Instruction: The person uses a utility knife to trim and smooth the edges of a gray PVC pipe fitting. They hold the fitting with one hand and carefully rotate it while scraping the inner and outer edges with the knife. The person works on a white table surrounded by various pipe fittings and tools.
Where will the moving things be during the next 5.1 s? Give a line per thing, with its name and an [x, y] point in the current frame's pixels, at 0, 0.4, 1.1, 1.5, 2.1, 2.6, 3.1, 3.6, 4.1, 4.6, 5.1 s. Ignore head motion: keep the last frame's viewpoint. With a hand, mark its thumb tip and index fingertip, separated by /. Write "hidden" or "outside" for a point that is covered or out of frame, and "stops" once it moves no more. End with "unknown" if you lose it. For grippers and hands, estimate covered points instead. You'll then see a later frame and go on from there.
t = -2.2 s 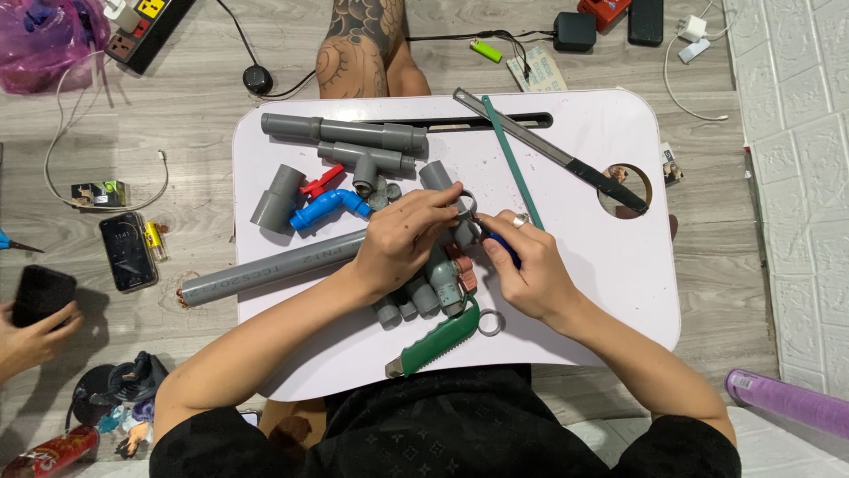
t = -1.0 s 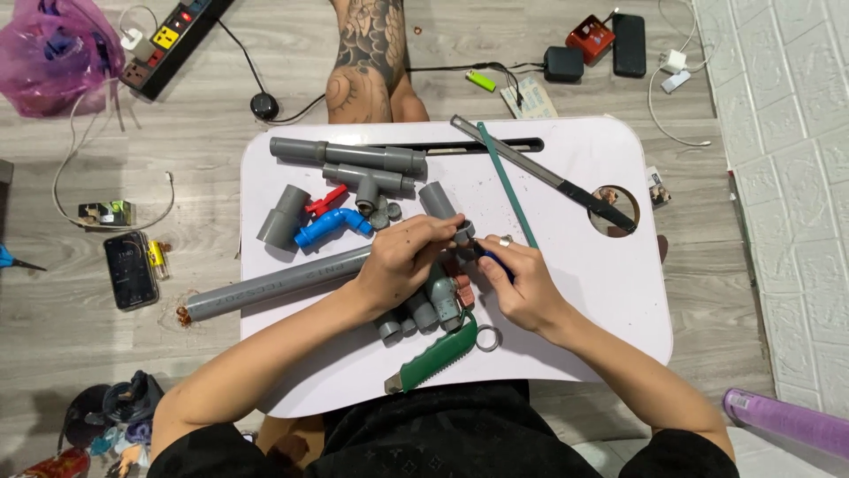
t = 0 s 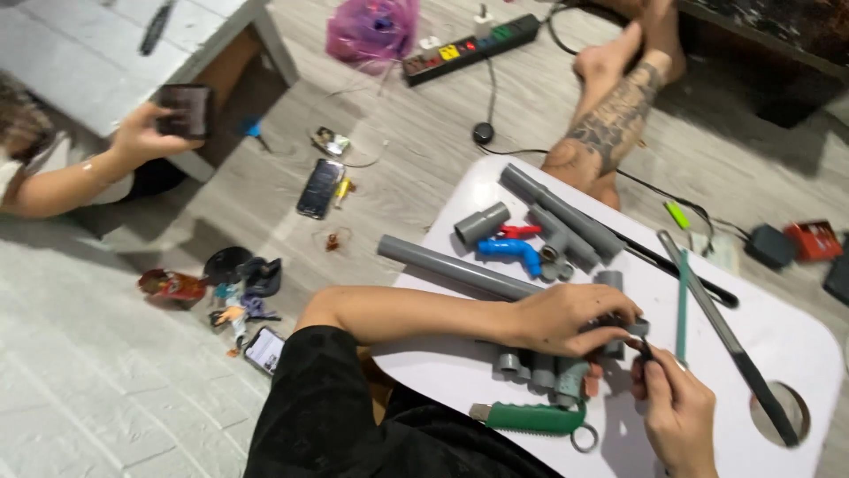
thin gray PVC ring: [638, 328] [627, 318] [625, 310] [629, 304] [646, 315] [654, 328] stops
blue-handled cutters: [650, 362] [633, 350] [648, 353] [650, 356] [654, 373] [659, 374] [658, 373] [660, 369] stops
left hand: [615, 334]/[623, 320] [609, 324]/[620, 309] [606, 322]/[621, 307] [606, 320]/[622, 304] [626, 311]/[639, 306] [636, 330]/[654, 323] [634, 320]/[644, 319] [637, 320]/[647, 321] [635, 319]/[651, 322] [638, 323]/[654, 326] [633, 323]/[648, 322]
right hand: [650, 370]/[635, 354] [641, 361]/[629, 348] [655, 359]/[638, 340] [638, 360]/[629, 331] [645, 364]/[633, 340] stops

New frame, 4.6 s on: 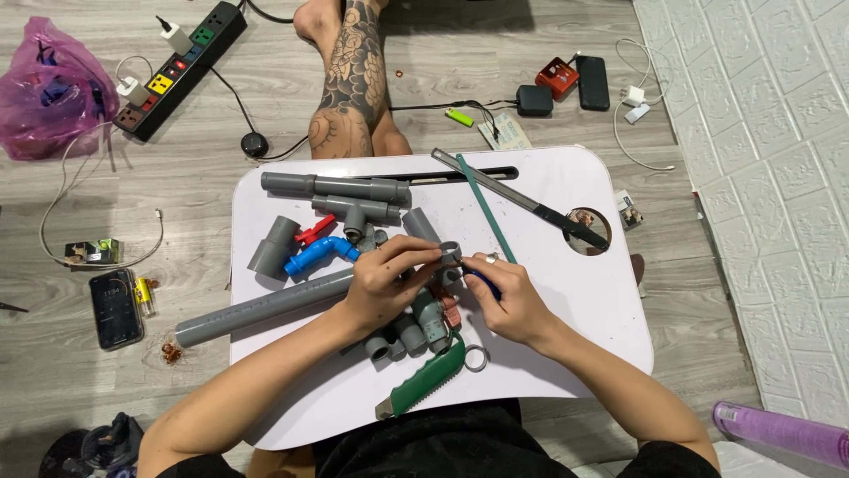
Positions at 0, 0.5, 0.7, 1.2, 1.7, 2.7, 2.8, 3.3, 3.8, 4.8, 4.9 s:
thin gray PVC ring: [448, 252] [449, 252] [448, 254] [446, 251] [443, 254] [430, 256] [433, 253] [437, 252] [440, 256] [444, 265] [445, 268]
left hand: [437, 255]/[446, 252] [436, 257]/[442, 250] [438, 256]/[442, 253] [435, 255]/[441, 253] [433, 258]/[438, 260] [419, 265]/[423, 265] [419, 269]/[424, 264] [420, 273]/[428, 263] [427, 262]/[434, 259] [442, 276]/[444, 248] [436, 273]/[448, 248]
right hand: [467, 274]/[452, 266] [467, 273]/[451, 267] [466, 274]/[452, 268] [466, 274]/[451, 268] [462, 277]/[445, 273] [457, 278]/[440, 271] [460, 278]/[447, 268] [463, 282]/[450, 269] [463, 279]/[448, 271] [462, 285]/[451, 283] [463, 288]/[451, 284]

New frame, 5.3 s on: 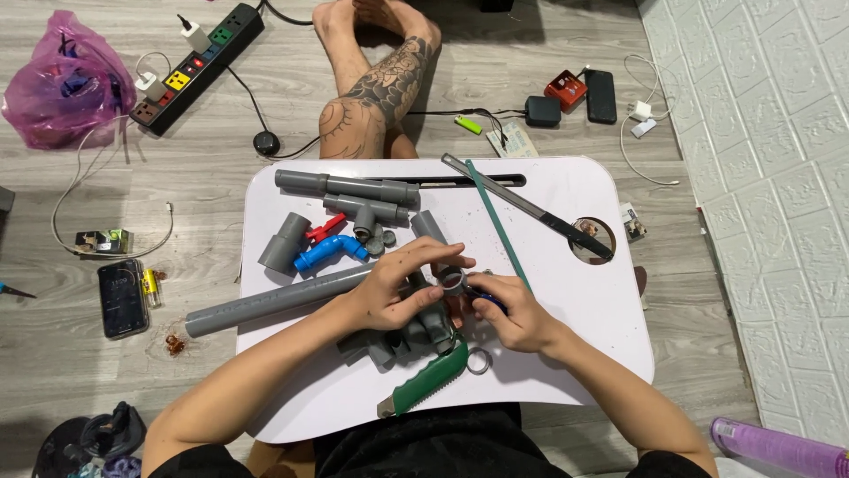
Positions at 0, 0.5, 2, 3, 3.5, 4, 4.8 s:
thin gray PVC ring: [451, 280] [449, 293] [449, 271] [448, 267] [446, 270] [436, 279] [434, 284]
blue-handled cutters: [486, 297] [476, 307] [479, 294] [477, 291] [474, 294] [470, 296] [481, 280]
left hand: [445, 288]/[465, 246] [450, 308]/[468, 246] [447, 281]/[439, 212] [446, 276]/[432, 213] [443, 277]/[428, 210] [435, 294]/[427, 230] [434, 301]/[423, 233]
right hand: [471, 299]/[452, 296] [477, 302]/[444, 309] [465, 291]/[453, 293] [465, 285]/[452, 289] [458, 286]/[449, 294] [462, 299]/[454, 296] [480, 289]/[472, 288]

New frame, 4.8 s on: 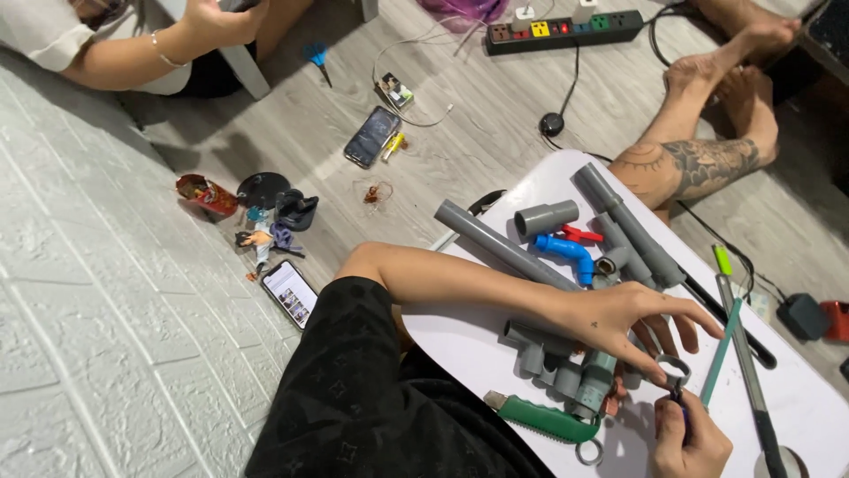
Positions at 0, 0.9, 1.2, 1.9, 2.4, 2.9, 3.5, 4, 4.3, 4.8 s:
thin gray PVC ring: [673, 372] [667, 379] [671, 390] [671, 391] [678, 385] [688, 380] [672, 361] [688, 361] [691, 363] [693, 369]
blue-handled cutters: [679, 402] [676, 416] [679, 420] [679, 421] [684, 417] [682, 410] [681, 394] [754, 403] [763, 409] [781, 416]
left hand: [650, 382]/[716, 330] [643, 387]/[711, 342] [644, 402]/[711, 362] [652, 409]/[687, 398] [660, 398]/[692, 382] [664, 388]/[706, 372] [653, 369]/[701, 342] [676, 371]/[719, 343] [676, 371]/[722, 345] [683, 376]/[725, 348]

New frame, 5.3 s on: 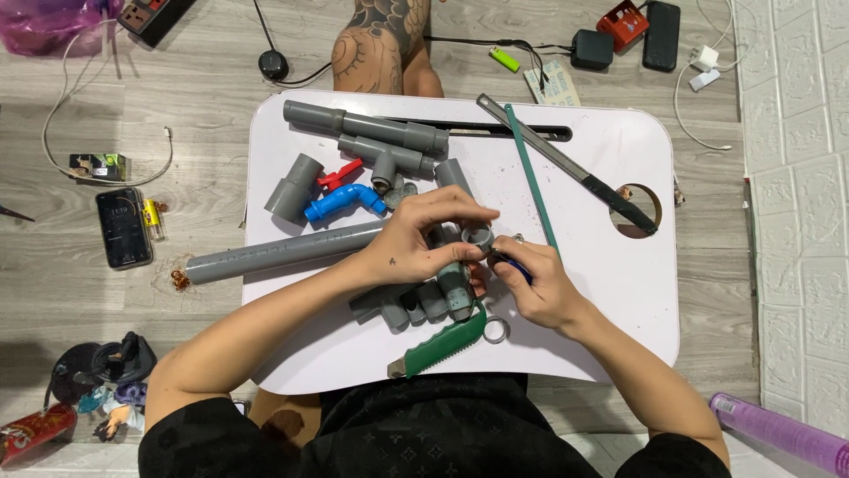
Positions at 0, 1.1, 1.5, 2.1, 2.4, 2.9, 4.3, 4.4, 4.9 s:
thin gray PVC ring: [478, 238] [462, 234] [463, 245] [490, 274] [492, 272] [491, 267] [478, 268] [482, 268] [490, 269]
blue-handled cutters: [511, 264] [521, 234] [519, 235] [548, 230] stops
left hand: [484, 249]/[492, 216] [473, 244]/[479, 229] [479, 258]/[482, 247] [494, 285]/[498, 272] [495, 279]/[507, 268] [500, 278]/[501, 236] [482, 295]/[485, 209] [486, 294]/[488, 208] [494, 291]/[493, 210]
right hand: [496, 260]/[483, 266] [509, 237]/[515, 203] [502, 238]/[508, 206] [467, 272]/[488, 221] [475, 266]/[487, 225] [490, 266]/[491, 230] [482, 260]/[473, 226] [485, 261]/[477, 225] [494, 268]/[478, 226]

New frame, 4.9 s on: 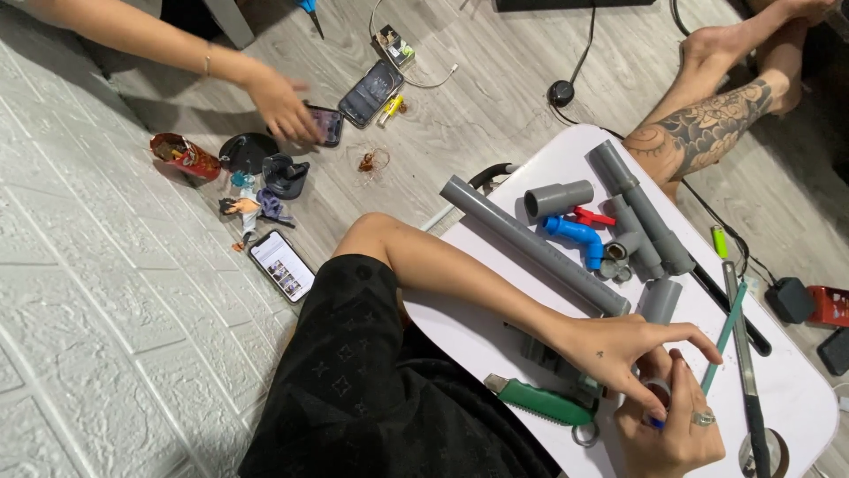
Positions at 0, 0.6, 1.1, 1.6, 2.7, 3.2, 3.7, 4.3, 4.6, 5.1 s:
thin gray PVC ring: [655, 393] [656, 396] [658, 398] [657, 397] [663, 395] [665, 394] [660, 389] [659, 388] [655, 390] [661, 372]
left hand: [650, 413]/[714, 359] [655, 412]/[723, 356] [661, 419]/[732, 369] [654, 416]/[724, 367] [658, 411]/[730, 353] [656, 408]/[723, 356] [657, 410]/[726, 361] [647, 406]/[724, 367] [649, 397]/[703, 391] [661, 401]/[716, 374]
right hand: [644, 392]/[680, 356] [652, 383]/[678, 363] [648, 388]/[680, 363] [650, 389]/[682, 364] [654, 388]/[683, 362] [643, 383]/[689, 364] [649, 387]/[677, 372] [653, 389]/[678, 374] [651, 389]/[673, 387] [656, 391]/[682, 374]

